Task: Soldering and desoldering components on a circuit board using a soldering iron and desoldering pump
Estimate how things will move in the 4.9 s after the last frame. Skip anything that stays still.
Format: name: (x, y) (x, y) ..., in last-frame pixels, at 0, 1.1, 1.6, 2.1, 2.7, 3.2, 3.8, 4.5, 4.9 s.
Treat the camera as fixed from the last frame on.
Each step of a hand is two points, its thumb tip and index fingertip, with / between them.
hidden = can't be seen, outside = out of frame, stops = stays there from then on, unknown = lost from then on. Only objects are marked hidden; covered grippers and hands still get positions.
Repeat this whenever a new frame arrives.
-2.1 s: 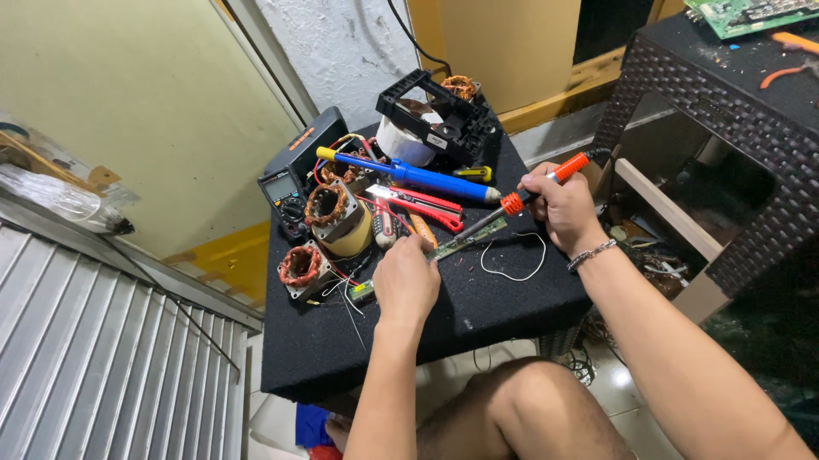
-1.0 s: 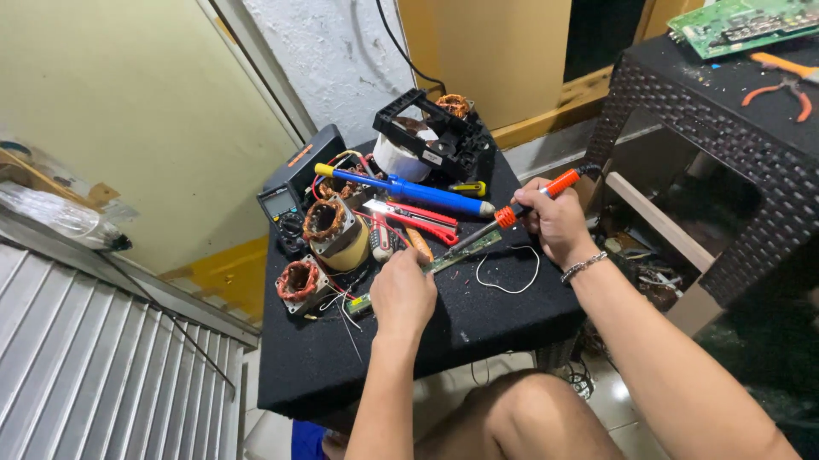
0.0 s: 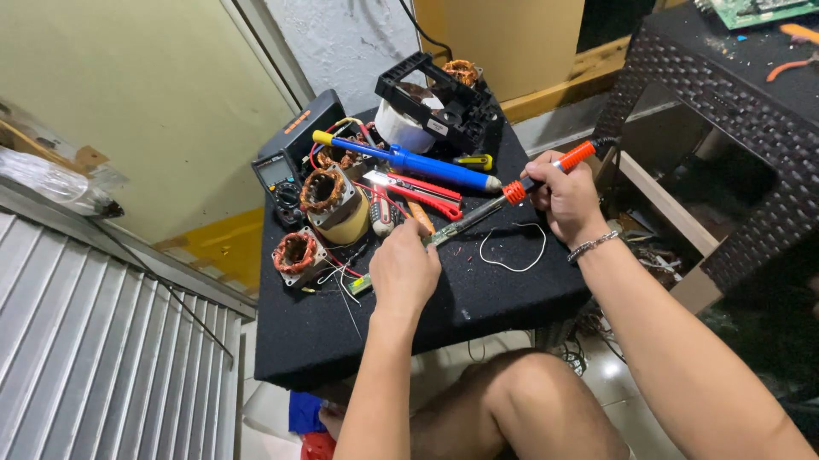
right hand: (528, 165)/(526, 173) (544, 157)/(544, 167) (544, 158)/(543, 169) (544, 157)/(536, 166) (531, 162)/(528, 170) stops

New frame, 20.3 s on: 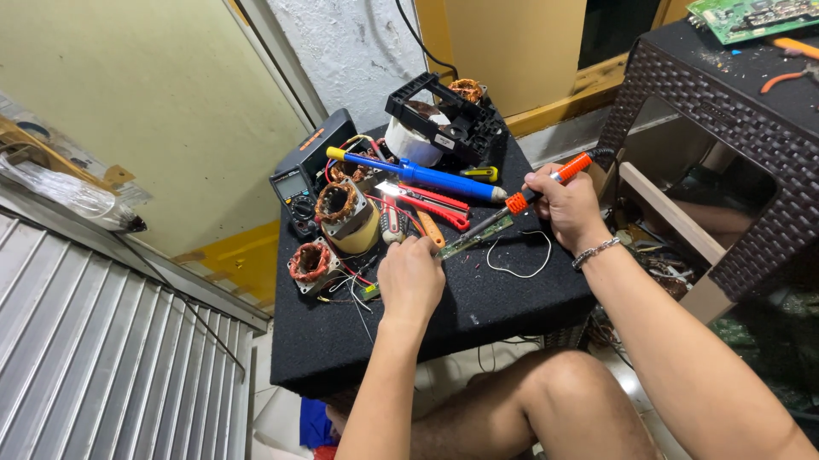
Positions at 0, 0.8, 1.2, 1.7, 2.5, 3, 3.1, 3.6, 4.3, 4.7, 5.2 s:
orange-handled soldering iron: (517, 203) (518, 202) (516, 203) (516, 202) (513, 197) (516, 198) (516, 199) (516, 200) (521, 195) (535, 169) (474, 223)
left hand: (435, 262)/(435, 256) (436, 263)/(435, 255) (436, 263)/(434, 256) (437, 261)/(435, 255) (435, 261)/(435, 256) (437, 263)/(436, 257) (437, 264)/(436, 257) (436, 264)/(435, 257) (435, 267)/(434, 247) (470, 273)/(463, 274) (481, 265)/(466, 261)
right hand: (524, 176)/(530, 186) (525, 175)/(529, 185) (523, 176)/(529, 185) (523, 176)/(527, 186) (522, 172)/(524, 181) (526, 173)/(527, 183) (525, 173)/(528, 183) (525, 173)/(528, 182) (534, 168)/(535, 180) (567, 169)/(550, 160) (476, 254)/(475, 233)

